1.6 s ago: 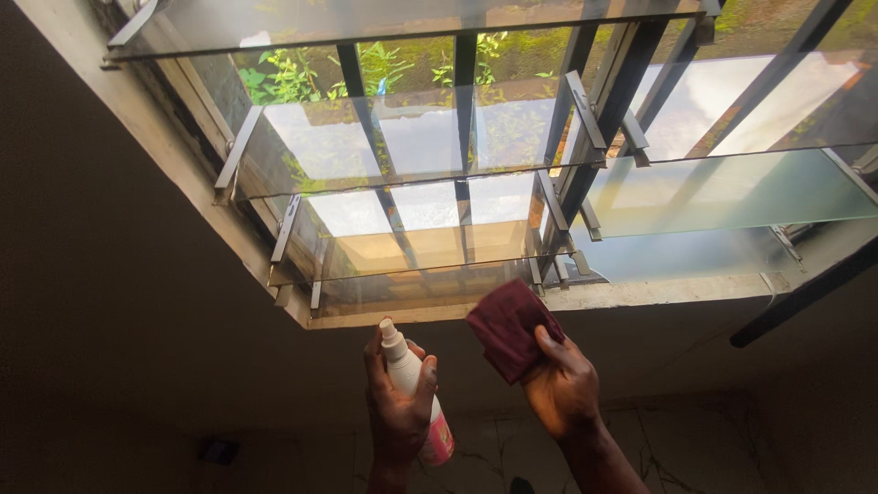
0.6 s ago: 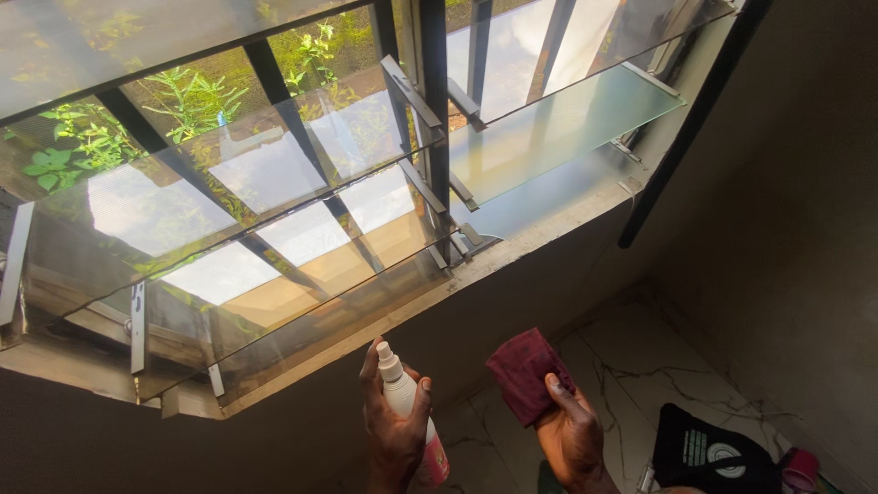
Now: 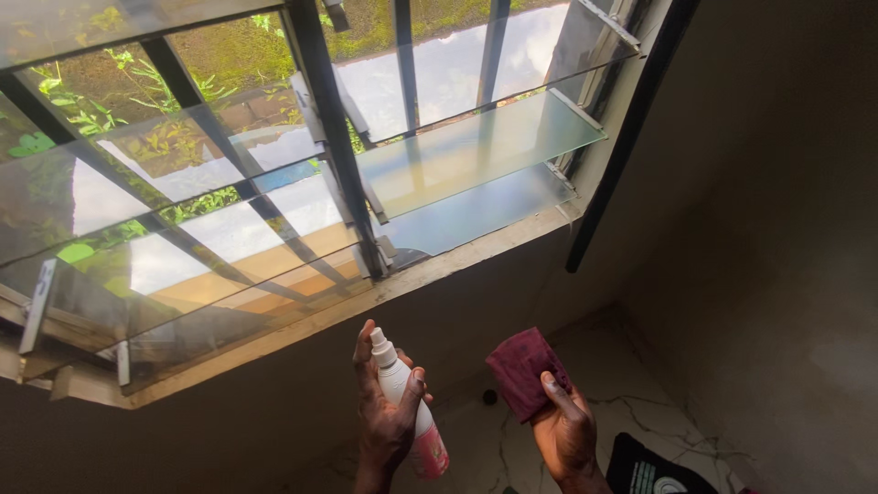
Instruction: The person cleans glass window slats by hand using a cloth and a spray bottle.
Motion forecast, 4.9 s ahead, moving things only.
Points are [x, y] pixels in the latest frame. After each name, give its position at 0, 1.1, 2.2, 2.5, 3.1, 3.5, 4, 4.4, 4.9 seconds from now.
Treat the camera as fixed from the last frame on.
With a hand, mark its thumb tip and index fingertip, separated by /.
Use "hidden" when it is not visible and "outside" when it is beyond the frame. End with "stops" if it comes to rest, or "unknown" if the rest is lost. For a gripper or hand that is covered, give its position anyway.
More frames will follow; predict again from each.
white spray bottle with pink label: [409, 405] [475, 332] [452, 231] [459, 168] [537, 64] [556, 52] [591, 50] [617, 62] [604, 62]
maroon folded cloth: [528, 372] [579, 333] [627, 94] [654, 38] outside outside outside outside outside
left hand: [419, 374]/[368, 323] [481, 317]/[443, 265] [474, 221]/[432, 168] [481, 154]/[441, 86] [554, 43]/outside [567, 32]/outside [607, 33]/outside [648, 42]/outside [623, 40]/outside
right hand: [551, 373]/[536, 355] [596, 333]/[583, 316] [634, 114]/[642, 104] [662, 51]/[664, 45] outside outside outside outside outside

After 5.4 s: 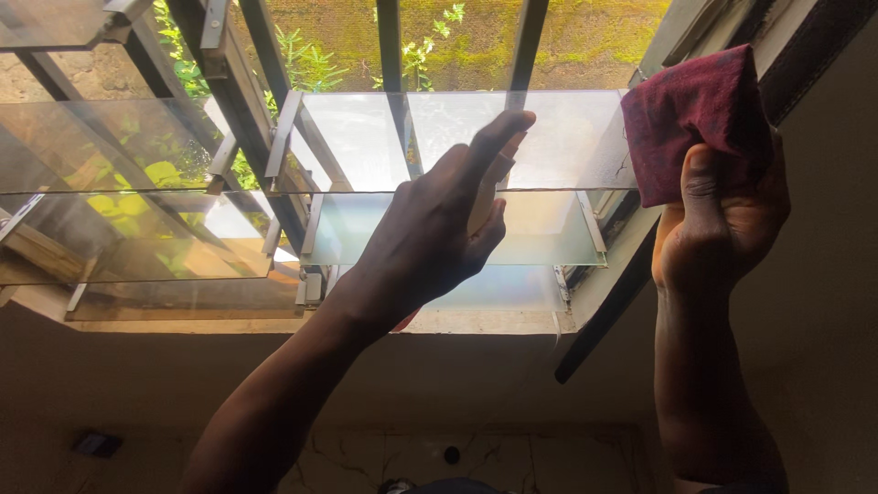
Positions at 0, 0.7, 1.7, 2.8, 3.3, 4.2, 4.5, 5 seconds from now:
white spray bottle with pink label: [469, 222] [393, 245] [340, 246] [247, 246] [267, 247] [264, 211] [283, 159] [283, 97]
maroon folded cloth: [694, 123] [639, 118] [602, 117] [592, 112] [612, 124] [617, 120] [663, 131] [696, 130]
left hand: [505, 207]/[522, 109] [436, 223]/[438, 130] [371, 218]/[361, 138] [278, 209]/[234, 137] [296, 217]/[222, 138] [311, 234]/[233, 156] [332, 193]/[251, 115] [336, 122]/[228, 26]
right hand: [694, 152]/[734, 106] [637, 144]/[668, 100] [605, 139]/[632, 95] [594, 133]/[613, 90] [613, 146]/[641, 97] [618, 141]/[648, 86] [659, 152]/[695, 99] [693, 155]/[729, 103]

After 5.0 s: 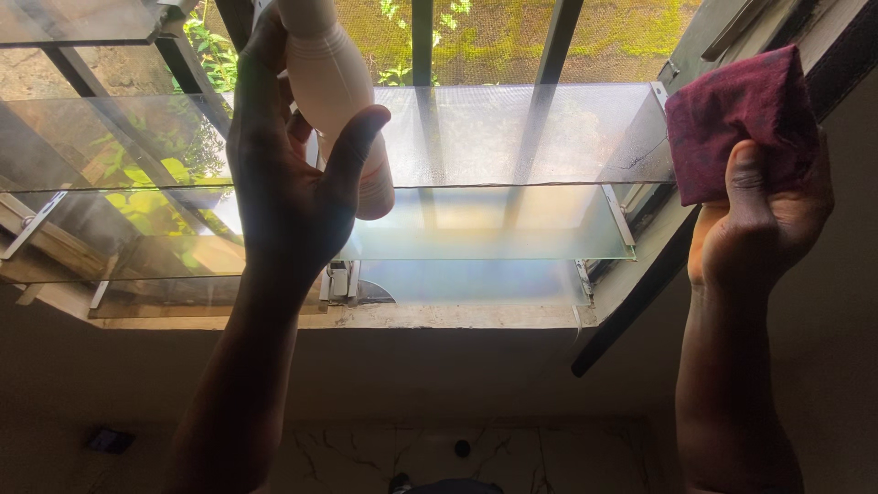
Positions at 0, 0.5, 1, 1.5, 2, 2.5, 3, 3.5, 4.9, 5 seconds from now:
white spray bottle with pink label: [339, 96] [377, 234] [373, 246] [376, 247] [369, 253] [367, 251] [372, 260] [378, 261] [400, 267] [396, 267]
maroon folded cloth: [741, 122] [594, 126] [571, 93] [559, 129] [570, 82] [530, 119] [599, 99] [584, 109] [551, 175] [526, 177]
left hand: [387, 120]/[291, 26] [393, 251]/[343, 174] [390, 272]/[353, 184] [390, 270]/[363, 189] [383, 276]/[356, 196] [379, 273]/[359, 195] [385, 279]/[364, 203] [392, 282]/[373, 206] [411, 285]/[393, 211] [407, 283]/[388, 210]
right hand: [738, 147]/[776, 95] [612, 131]/[595, 103] [596, 109]/[561, 88] [572, 148]/[530, 120] [582, 98]/[569, 75] [555, 136]/[506, 112] [626, 116]/[600, 82] [626, 130]/[585, 94] [560, 220]/[531, 164] [536, 219]/[505, 167]

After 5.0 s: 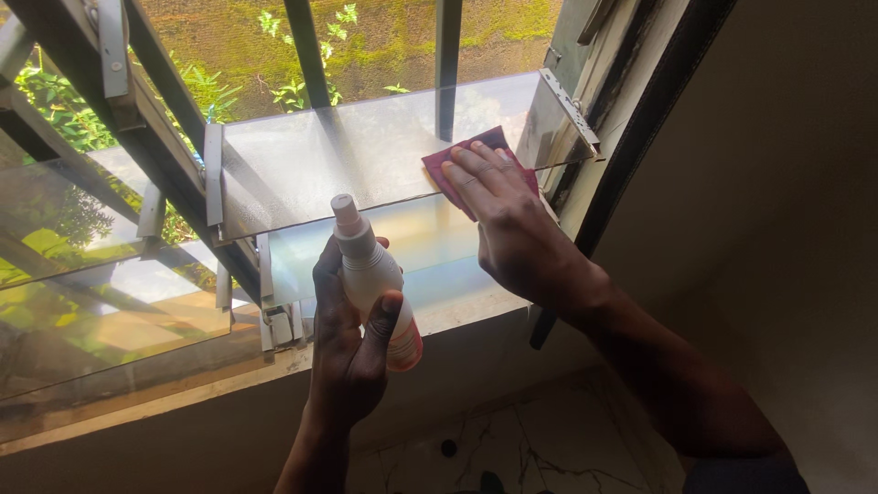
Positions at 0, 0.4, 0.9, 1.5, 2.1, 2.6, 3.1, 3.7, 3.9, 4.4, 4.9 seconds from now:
white spray bottle with pink label: [376, 283] [368, 287] [377, 295] [371, 296] [377, 302] [375, 304] [371, 302] [340, 257] [385, 157] [511, 33] outside
maroon folded cloth: [473, 167] [532, 147] [456, 107] [493, 108] [482, 76] [406, 106] [457, 148] [483, 171] [522, 173] [651, 163] [662, 165]
left hand: [393, 295]/[351, 229] [386, 299]/[348, 236] [393, 305]/[357, 242] [386, 305]/[353, 243] [390, 309]/[356, 249] [388, 311]/[354, 253] [384, 310]/[348, 251] [374, 284]/[291, 198] [429, 189]/[339, 95] outside outside
right hand: [492, 204]/[452, 163] [550, 155]/[519, 135] [457, 101]/[449, 114] [500, 116]/[486, 103] [498, 95]/[501, 79] [403, 116]/[401, 109] [472, 178]/[429, 164] [484, 200]/[452, 184] [536, 209]/[505, 193] [699, 174]/[704, 127] [707, 170]/[715, 123]

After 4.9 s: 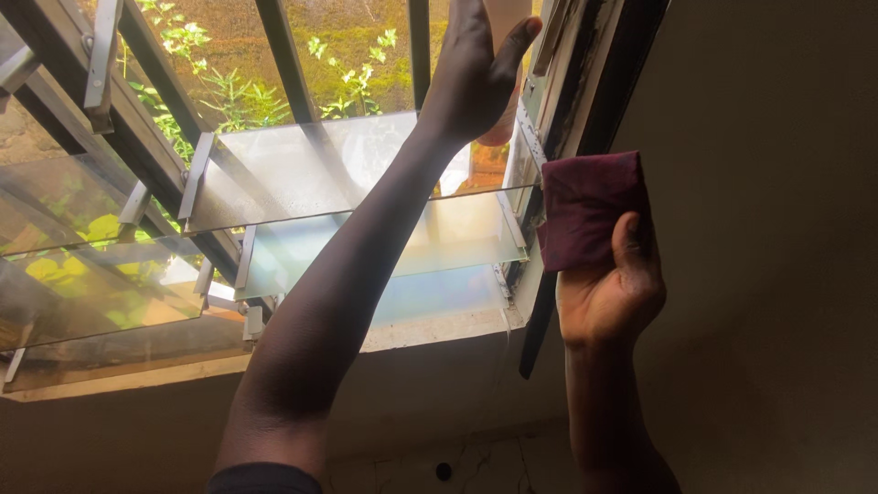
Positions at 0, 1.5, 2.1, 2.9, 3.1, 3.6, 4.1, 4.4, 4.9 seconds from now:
white spray bottle with pink label: [508, 34] [536, 69] stops
maroon folded cloth: [593, 209] [406, 118] [399, 143] [362, 146] [377, 146] [362, 136] [347, 145] [356, 151] [356, 151]
left hand: [532, 28]/outside [226, 239]/[211, 219] [177, 149]/[88, 97] [194, 114]/[137, 78] [185, 113]/[121, 87] [187, 112]/[115, 79] [189, 111]/[124, 78] [183, 111]/[125, 76] [204, 148]/[99, 113]
right hand: [631, 218]/[649, 172] [402, 115]/[389, 108] [389, 146]/[382, 136] [340, 176]/[331, 146] [358, 181]/[353, 145] [338, 153]/[347, 141] [335, 172]/[338, 142] [401, 193]/[390, 176] [455, 176]/[447, 170]

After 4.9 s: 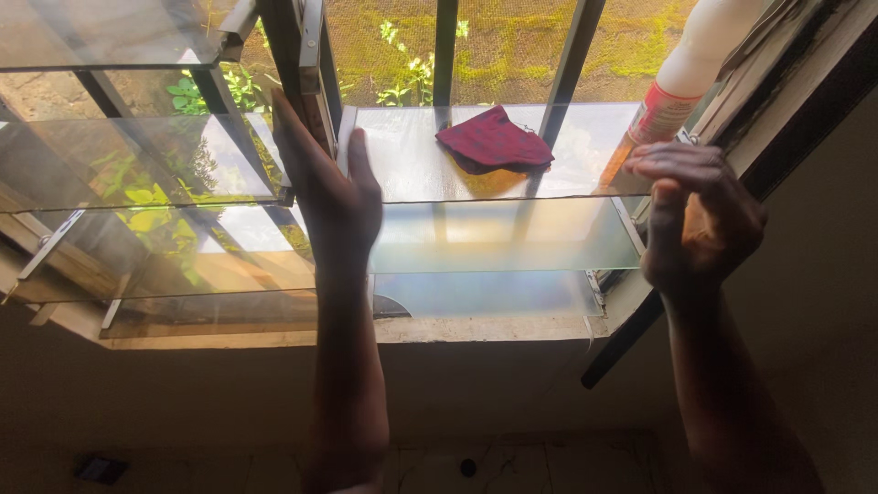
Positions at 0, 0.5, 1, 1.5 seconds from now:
left hand: [354, 131]/[273, 89] [550, 158]/[529, 114] [544, 153]/[514, 121] [525, 157]/[510, 148]
right hand: [665, 177]/[644, 170] [625, 168]/[610, 172] [763, 97]/[753, 78] unknown

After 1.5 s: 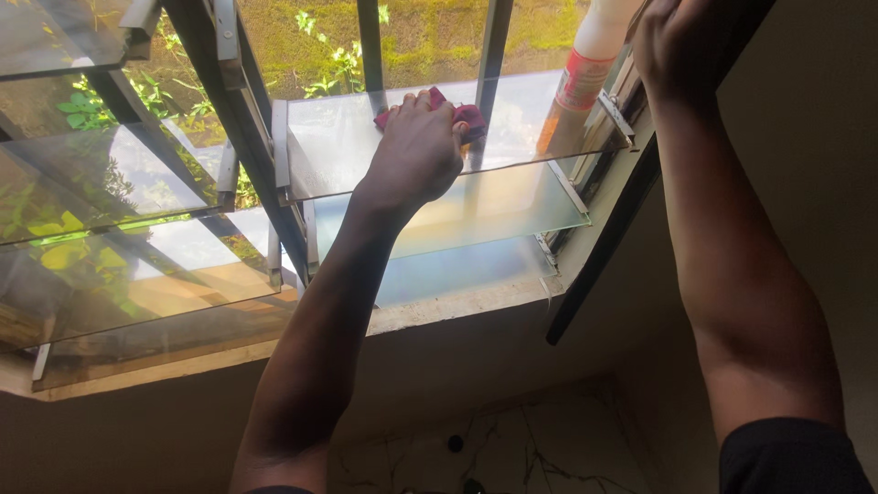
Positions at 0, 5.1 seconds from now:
maroon folded cloth: [431, 118] [386, 130]
left hand: [462, 130]/[447, 123] [413, 144]/[399, 131]

